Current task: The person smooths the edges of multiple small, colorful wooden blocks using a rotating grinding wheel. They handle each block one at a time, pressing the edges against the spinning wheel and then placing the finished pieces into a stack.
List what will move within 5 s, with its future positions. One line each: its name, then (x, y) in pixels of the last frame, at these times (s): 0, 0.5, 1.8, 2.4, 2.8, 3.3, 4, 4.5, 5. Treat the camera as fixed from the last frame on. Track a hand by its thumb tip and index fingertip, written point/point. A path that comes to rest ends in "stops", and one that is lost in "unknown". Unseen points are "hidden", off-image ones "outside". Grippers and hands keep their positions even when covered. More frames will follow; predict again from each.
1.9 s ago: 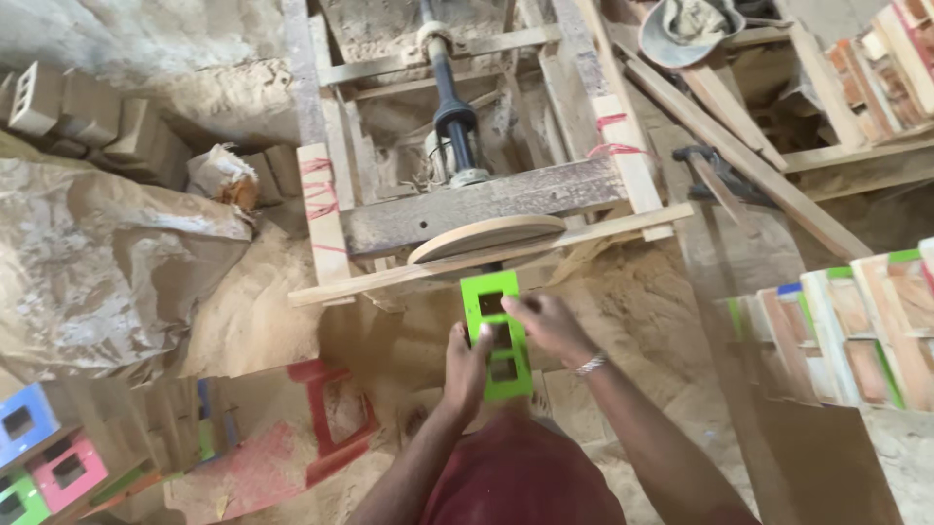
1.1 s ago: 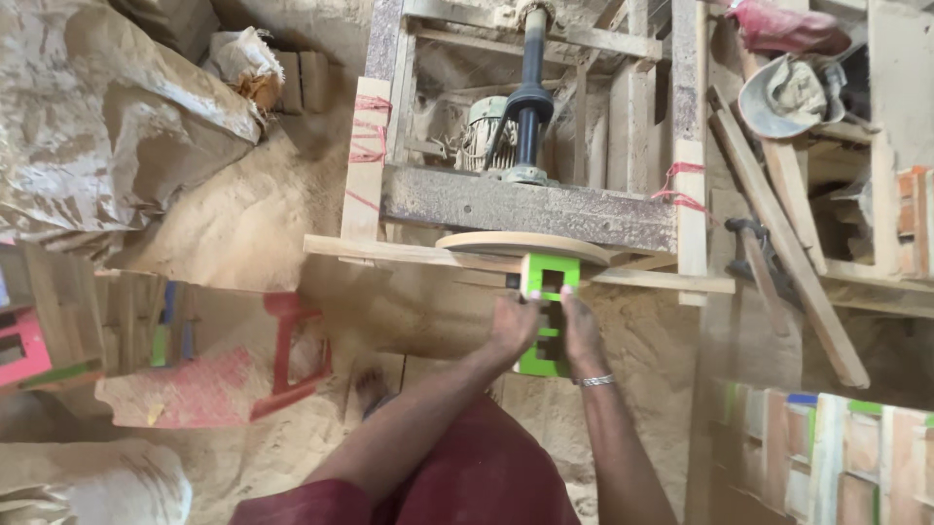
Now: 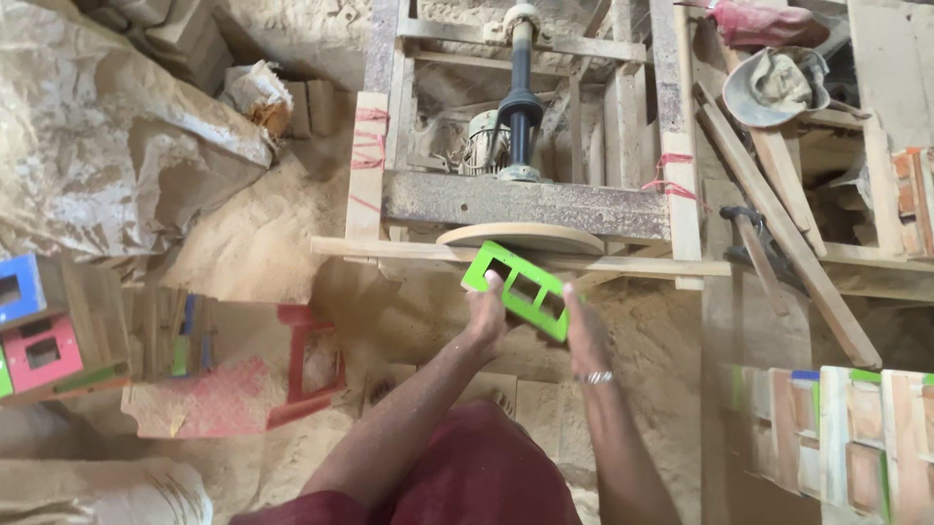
green-faced wooden block with three square holes: (518, 292) (495, 352) (482, 333) (536, 285) (516, 306) (493, 312) (481, 292) (522, 323) (510, 259)
left hand: (490, 273)/(505, 278) (503, 324)/(505, 296) (439, 329)/(444, 319) (499, 274)/(519, 270) (503, 281)/(511, 279) (475, 328)/(484, 331) (448, 281)/(458, 291) (482, 362)/(466, 330) (482, 259)/(494, 267)
right hand: (566, 288)/(549, 294) (536, 343)/(521, 337) (526, 334)/(514, 325) (570, 272)/(561, 281) (550, 329)/(522, 330) (531, 278)/(515, 281) (530, 273)/(510, 281) (577, 334)/(545, 309) (552, 262)/(535, 263)

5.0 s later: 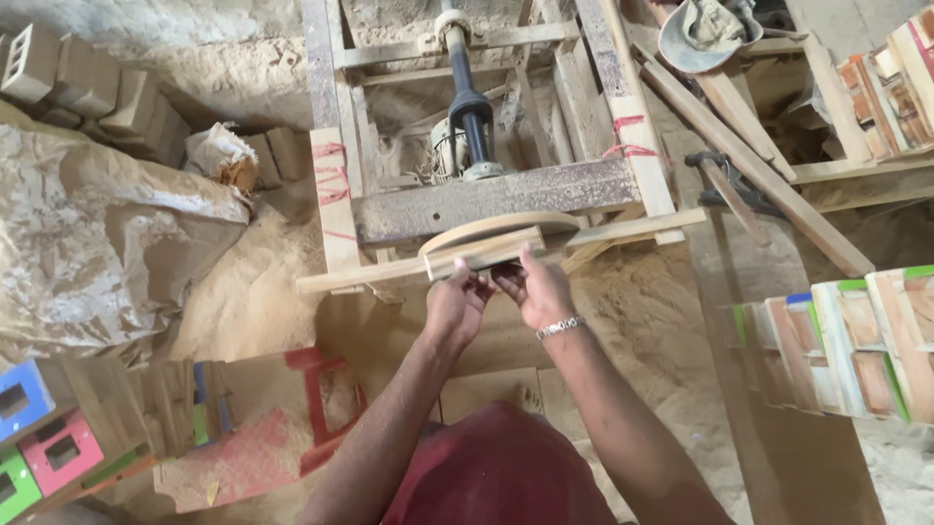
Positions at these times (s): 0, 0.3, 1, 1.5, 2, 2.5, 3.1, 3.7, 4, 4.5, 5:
green-faced wooden block with three square holes: (485, 254) (481, 247) (560, 233) (792, 396) outside outside hidden hidden hidden hidden hidden
blue-faced wooden block with three square holes: (13, 401) (13, 401) hidden hidden hidden hidden outside (119, 408) (439, 385) (482, 306) (428, 272)
left hand: (460, 260)/(472, 266) (459, 249)/(470, 254) (552, 229)/(560, 234) (706, 399)/(724, 398) (775, 436)/(778, 410) (487, 401)/(485, 392) (96, 370)/(43, 382) (224, 397)/(193, 393) (502, 415)/(479, 385) (456, 323)/(455, 323) (414, 286)/(418, 284)
right hand: (527, 248)/(512, 253) (520, 242)/(512, 246) (606, 222)/(587, 227) (903, 476)/(841, 385) outside (891, 365)/outside (517, 390)/(520, 367) (498, 400)/(500, 385) (484, 386)/(472, 375) (536, 304)/(521, 310) (482, 257)/(474, 289)

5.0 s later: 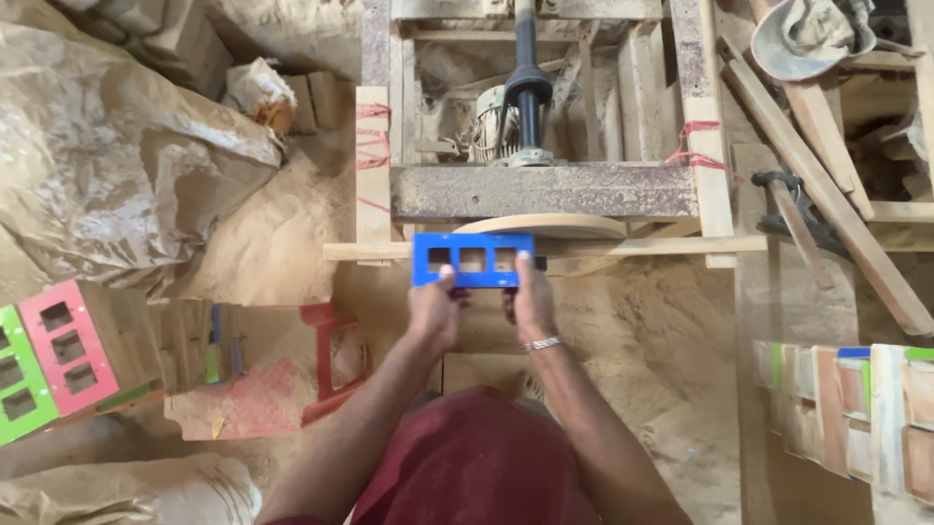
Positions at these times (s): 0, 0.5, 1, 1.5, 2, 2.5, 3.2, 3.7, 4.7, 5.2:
blue-faced wooden block with three square holes: (473, 260) (611, 253) (539, 360) (495, 297) (587, 287) (526, 338) (506, 265) (621, 270) (535, 295) (616, 298)
left hand: (451, 268)/(456, 267) (593, 264)/(589, 274) (519, 354)/(521, 336) (484, 282)/(491, 297) (576, 272)/(577, 286) (497, 328)/(502, 314) (485, 271)/(480, 259) (597, 286)/(592, 282) (521, 284)/(526, 297) (611, 294)/(607, 303)
right hand: (527, 253)/(512, 283) (671, 254)/(640, 277) (566, 331)/(567, 331) (514, 273)/(500, 284) (602, 263)/(581, 280) (586, 318)/(565, 316) (559, 257)/(549, 289) (678, 276)/(655, 278) (551, 268)/(529, 287) (636, 278)/(612, 289)

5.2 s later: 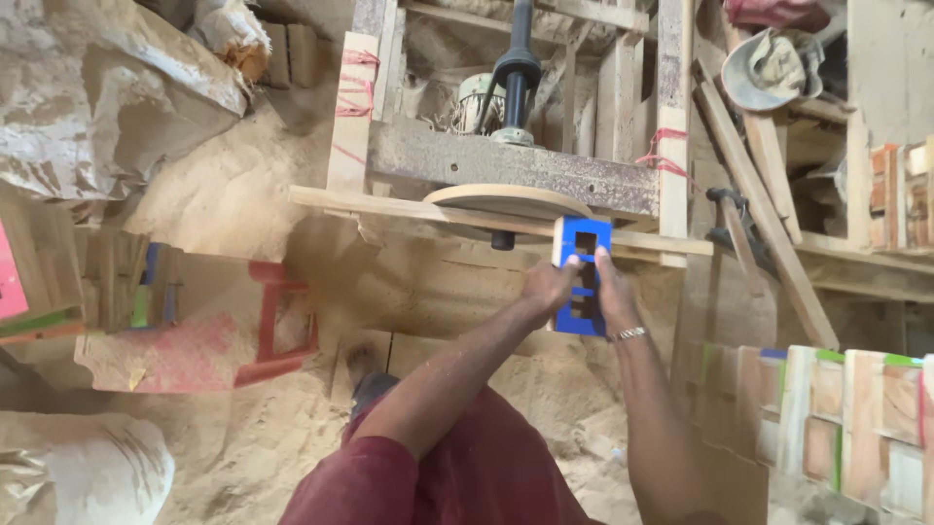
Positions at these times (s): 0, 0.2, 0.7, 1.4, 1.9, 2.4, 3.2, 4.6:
blue-faced wooden block with three square holes: (581, 276) (567, 348) (516, 270) (513, 249) (488, 323) (481, 272) (480, 311) (474, 277)
left hand: (576, 271)/(571, 281) (552, 315)/(556, 304) (484, 263)/(499, 257) (483, 238)/(500, 238) (494, 286)/(495, 264) (438, 290)/(463, 295) (442, 311)/(445, 289) (453, 284)/(462, 293)
right hand: (602, 256)/(578, 267) (579, 308)/(560, 307) (566, 273)/(549, 279) (563, 247)/(539, 263) (531, 309)/(526, 299) (516, 235)/(511, 257) (531, 300)/(522, 299) (515, 240)/(501, 244)

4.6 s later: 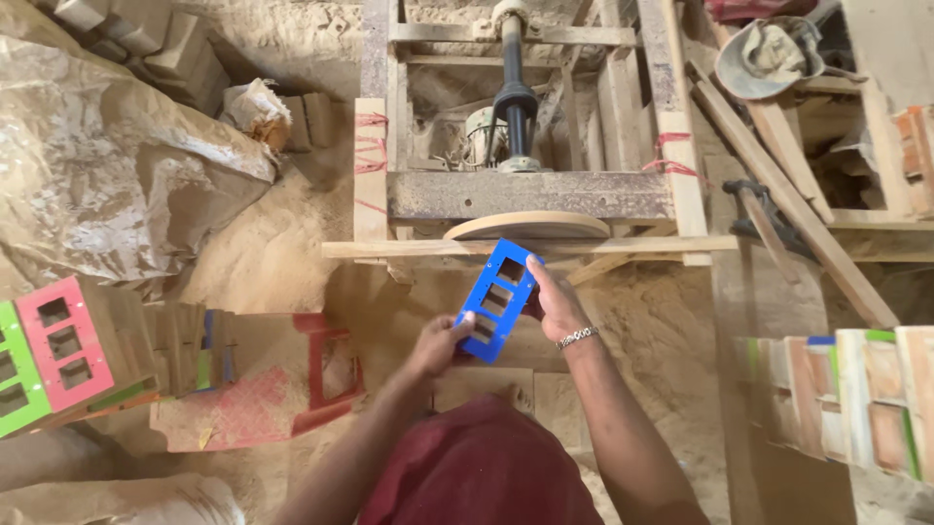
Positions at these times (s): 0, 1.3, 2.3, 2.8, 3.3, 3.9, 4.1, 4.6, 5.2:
blue-faced wooden block with three square holes: (498, 299) (811, 505) outside hidden hidden hidden hidden hidden hidden
pinkish-red-faced wooden block with three square holes: (64, 343) (64, 343) (64, 343) (64, 343) (94, 335) (444, 384) (567, 382) (522, 286) (531, 242)
left hand: (478, 309)/(489, 316) (740, 518)/(755, 469) outside (512, 376)/(525, 360) (150, 378)/(134, 353) (493, 405)/(477, 381) (531, 411)/(500, 380) (478, 284)/(478, 285) (502, 265)/(504, 269)
right hand: (532, 259)/(519, 264) outside outside (606, 405)/(619, 369) (539, 365)/(543, 339) (485, 401)/(478, 372) (570, 385)/(558, 376) (557, 281)/(541, 290) (577, 245)/(564, 273)

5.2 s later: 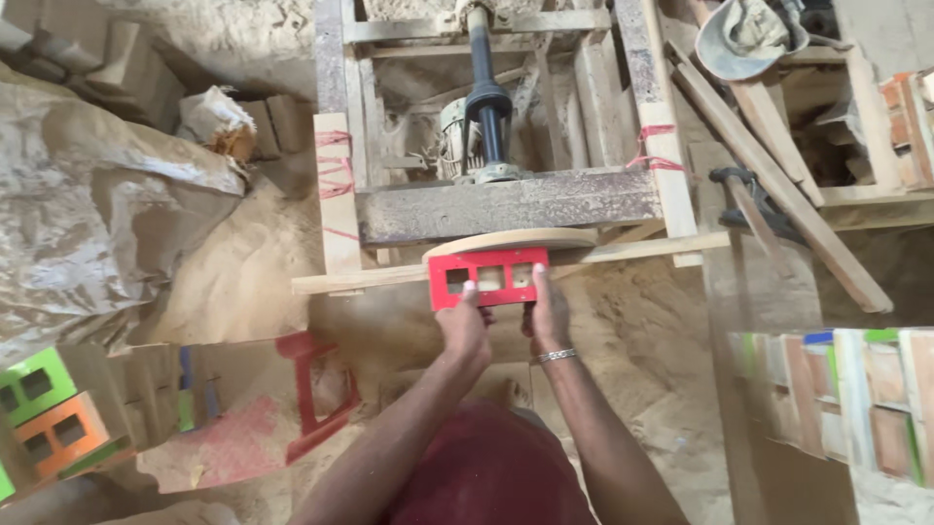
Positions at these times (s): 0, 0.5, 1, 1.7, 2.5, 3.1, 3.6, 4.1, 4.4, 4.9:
pinkish-red-faced wooden block with three square holes: (489, 277) (583, 295) (565, 457) (560, 448) (471, 325) (584, 319) (608, 486) (479, 385) (453, 312) (519, 283)
left hand: (470, 284)/(473, 287) (571, 296)/(560, 296) (532, 418)/(528, 381) (521, 428)/(511, 384) (450, 298)/(458, 306) (576, 287)/(571, 298) (581, 469)/(574, 415) (441, 353)/(444, 343) (424, 300)/(430, 290) (492, 286)/(493, 282)
right hand: (544, 265)/(532, 293) (634, 281)/(618, 295) (552, 421)/(575, 371) (544, 431)/(557, 390) (481, 290)/(476, 307) (602, 289)/(583, 303) (615, 444)/(611, 398) (538, 350)/(518, 351) (512, 284)/(494, 310) (577, 270)/(563, 303)

